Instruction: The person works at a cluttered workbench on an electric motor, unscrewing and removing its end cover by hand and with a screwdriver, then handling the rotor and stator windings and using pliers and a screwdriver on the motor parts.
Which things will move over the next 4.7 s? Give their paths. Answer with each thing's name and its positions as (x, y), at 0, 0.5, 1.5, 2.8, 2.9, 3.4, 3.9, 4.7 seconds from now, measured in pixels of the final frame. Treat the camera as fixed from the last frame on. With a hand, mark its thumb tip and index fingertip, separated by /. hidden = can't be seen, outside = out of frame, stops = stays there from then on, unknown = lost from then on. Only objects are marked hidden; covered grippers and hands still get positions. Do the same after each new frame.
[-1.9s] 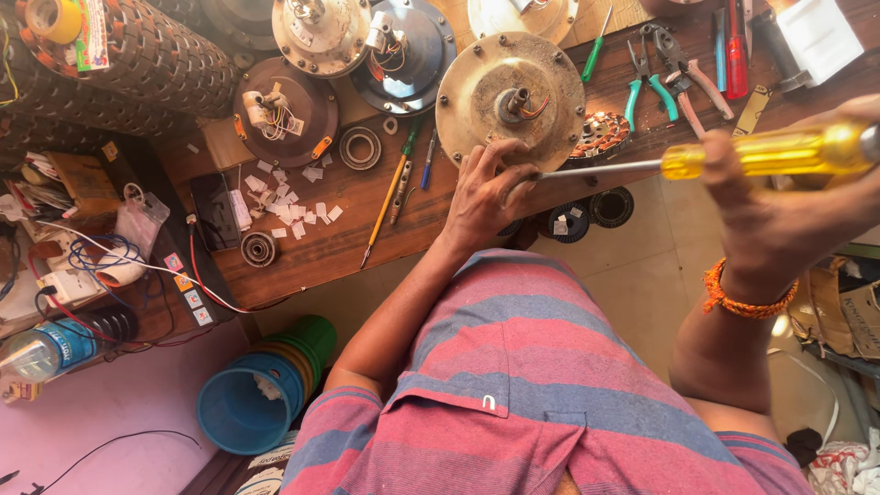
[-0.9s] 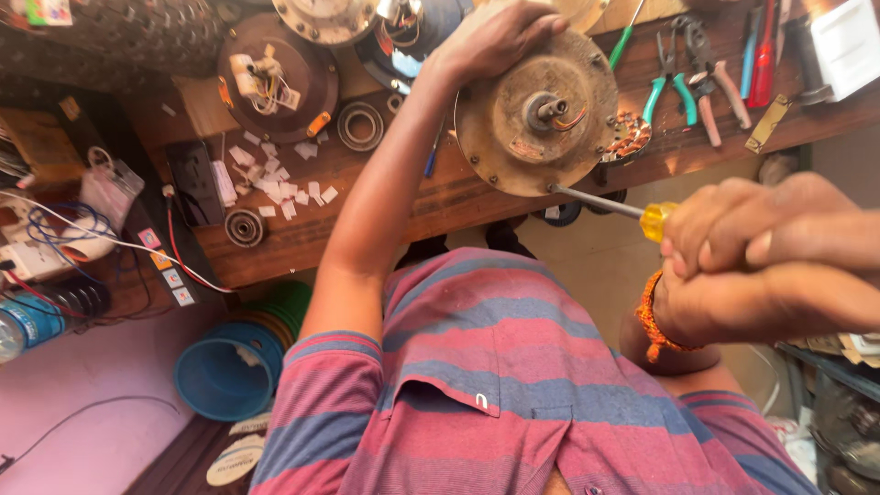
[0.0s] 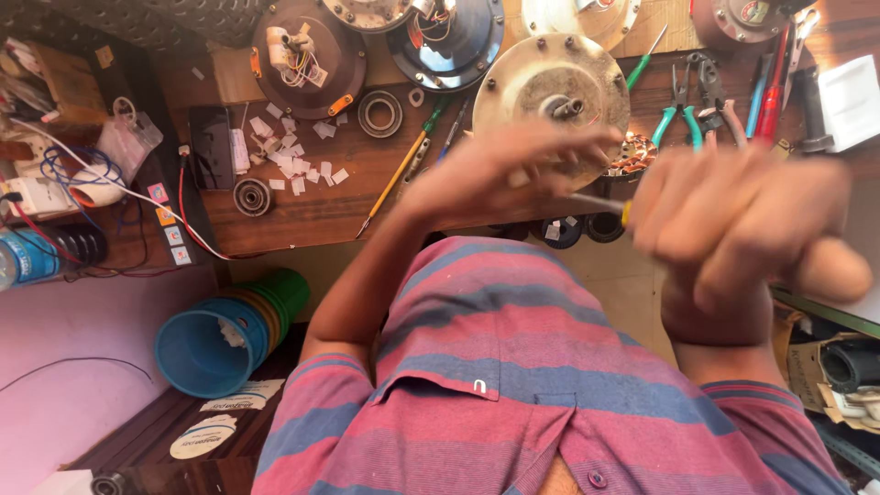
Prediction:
large yellow-handled screwdriver: (627, 210) (648, 194) (794, 177) (797, 81) stops
left hand: (553, 192)/(583, 144) (592, 217)/(586, 176) (566, 199)/(555, 187) (506, 77)/(516, 49) (511, 73)/(515, 55) (500, 77)/(503, 63) (513, 74)/(485, 57) (504, 87)/(508, 44)
right hand: (871, 284)/(720, 294) (681, 252)/(707, 203) (852, 220)/(832, 218) (631, 82)/(624, 49) (620, 68)/(641, 26) (612, 71)/(623, 56) (616, 78)/(624, 43) (617, 78)/(630, 48)

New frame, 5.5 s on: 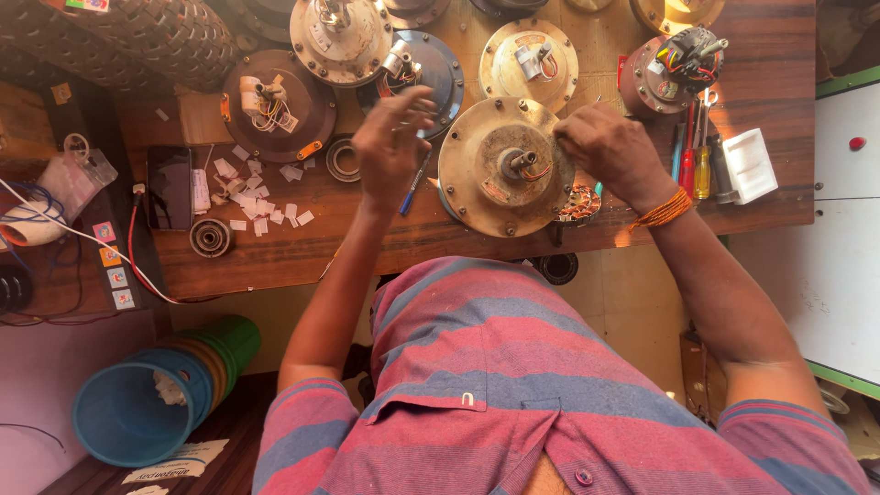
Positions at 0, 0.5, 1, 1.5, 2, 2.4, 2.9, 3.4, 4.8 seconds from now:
small green-handled screwdriver: (583, 130) (583, 130) (583, 130) (583, 130) (583, 130) (583, 130) (583, 130) (583, 133) (609, 186)
round beige fan motor with end cover: (506, 168) (506, 168) (503, 167) (496, 169) (501, 171) (501, 171) (501, 171) (501, 171) (522, 177)
bunch of small dark screws: hidden hidden (604, 130) (604, 209) (583, 254) (602, 248) hidden hidden (602, 151)
left hand: (421, 116)/(423, 90) (419, 164)/(438, 157) (501, 247)/(507, 230) (500, 253)/(505, 237) (563, 276)/(570, 268) (603, 286)/(628, 280) (581, 260)/(587, 246) (540, 226)/(539, 211) (528, 198)/(520, 102)
right hand: (564, 141)/(568, 132) (566, 146)/(569, 134) (621, 127)/(615, 127) (616, 207)/(612, 204) (579, 255)/(570, 246) (608, 246)/(602, 241) (584, 158)/(586, 149) (566, 131)/(605, 95) (595, 188)/(586, 174)

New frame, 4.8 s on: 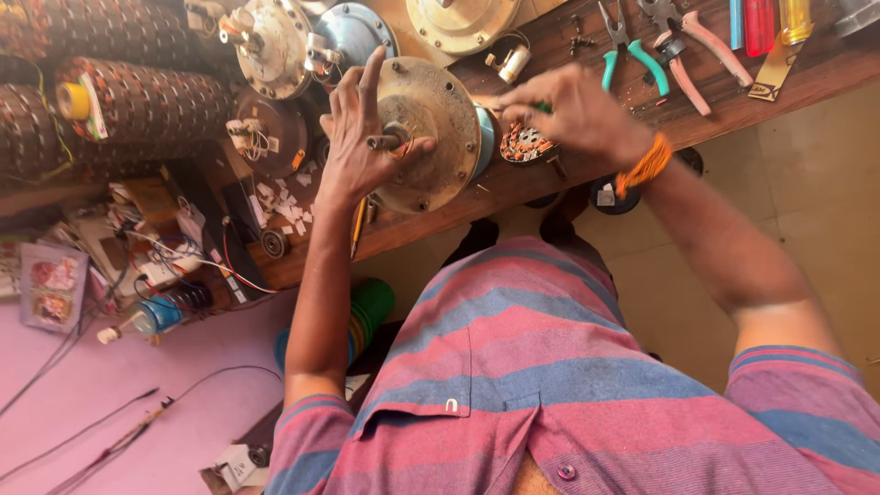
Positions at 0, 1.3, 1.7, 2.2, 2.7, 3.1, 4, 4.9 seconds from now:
small green-handled screwdriver: (529, 106) (544, 137) (525, 188) (516, 176) (507, 168) (507, 134) (525, 111) (547, 151)
round beige fan motor with end cover: (417, 135) (426, 130) (419, 133) (414, 136) (417, 131) (422, 120) (438, 110) (447, 100)
left hand: (440, 153)/(376, 56) (455, 151)/(393, 43) (447, 153)/(380, 51) (440, 156)/(381, 51) (443, 153)/(387, 48) (440, 134)/(378, 42) (453, 117)/(381, 45) (469, 103)/(386, 31)
right hand: (504, 118)/(494, 102) (535, 148)/(516, 134) (511, 193)/(505, 176) (509, 180)/(507, 160) (496, 173)/(490, 152) (511, 142)/(509, 135) (526, 121)/(527, 108) (530, 152)/(529, 129)

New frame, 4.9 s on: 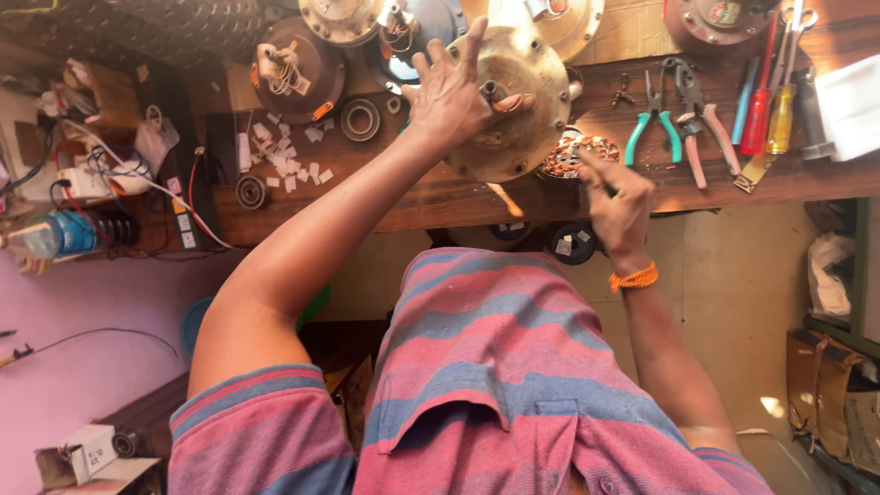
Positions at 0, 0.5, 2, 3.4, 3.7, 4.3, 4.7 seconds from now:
large yellow-handled screwdriver: (785, 88) (785, 88) (785, 88) (814, 60) outside (675, 93) (725, 6)
small green-handled screwdriver: (594, 170) (590, 150) (506, 189) (487, 182) (476, 182) (442, 191) (445, 180)
round beige fan motor with end cover: (498, 103) (500, 101) (456, 93) (463, 60) stops
left hand: (532, 109)/(481, 17) (526, 99)/(467, 34) (461, 116)/(457, 3) (487, 175)/(500, 179) (475, 175)/(489, 180) (444, 184)/(447, 189) (449, 170)/(449, 159)
right hand: (579, 168)/(583, 147) (571, 151)/(573, 143) (510, 183)/(489, 190) outside (836, 17)/outside (599, 94)/(590, 71) (619, 46)/(593, 29)

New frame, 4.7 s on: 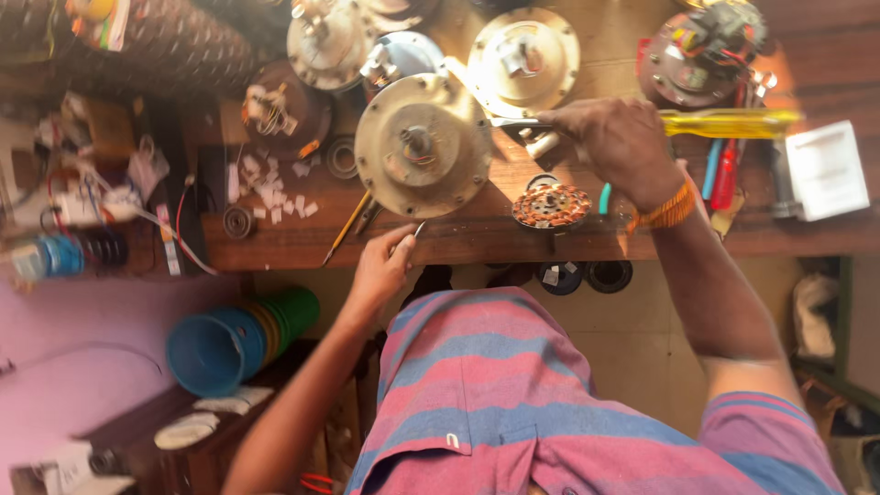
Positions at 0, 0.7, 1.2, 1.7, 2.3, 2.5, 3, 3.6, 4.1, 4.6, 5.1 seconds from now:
large yellow-handled screwdriver: (653, 124) (631, 89) (598, 115) (605, 113) (609, 121) (632, 159) (653, 149) (636, 124) (572, 136) stops
small green-handled screwdriver: (408, 242) (412, 225) (349, 168) (349, 169) (317, 180) (307, 184) (279, 194) (312, 201) (277, 189) stops
left hand: (412, 234)/(414, 221) (418, 225)/(416, 229) (356, 167)/(355, 155) (358, 160)/(362, 145) (361, 155)/(357, 152) (344, 170)/(339, 169) (283, 192)/(286, 186) (315, 200)/(300, 183) (320, 175)/(314, 159) (339, 154)/(336, 130) (394, 163)/(361, 78)
right hand: (572, 132)/(547, 116) (556, 104)/(542, 100) (569, 102)/(551, 88) (574, 103)/(561, 83) (549, 119)/(533, 107) (594, 130)/(587, 106) (622, 112)/(621, 96) (635, 59)/(630, 46) (429, 157)/(440, 140) (377, 164)/(375, 157) (412, 157)/(419, 145)

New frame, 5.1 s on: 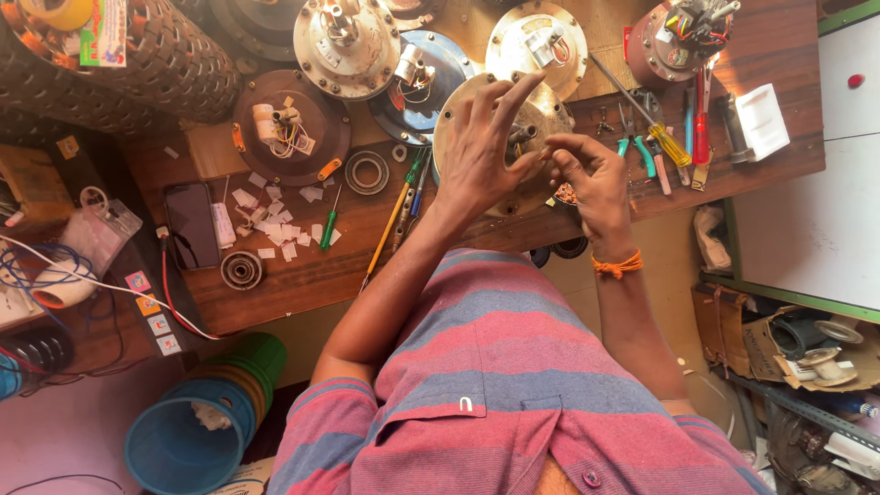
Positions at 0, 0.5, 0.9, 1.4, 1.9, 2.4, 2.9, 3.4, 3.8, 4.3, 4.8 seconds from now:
left hand: (533, 161)/(534, 77) (521, 172)/(538, 106) (529, 164)/(538, 110) (525, 157)/(540, 112) (525, 156)/(543, 111) (526, 145)/(538, 110) (525, 141)/(538, 107) (529, 155)/(541, 109) (531, 135)/(531, 125) (525, 131)/(519, 124) (525, 121)/(513, 120)
right hand: (553, 152)/(548, 140) (541, 158)/(542, 158) (534, 121)/(551, 122) (553, 137)/(556, 126) (538, 150)/(551, 145) (538, 131)/(550, 127) (539, 115)/(548, 112) (573, 136)/(566, 135) (552, 149)/(549, 142) (521, 156)/(536, 133) (516, 150)/(532, 133)

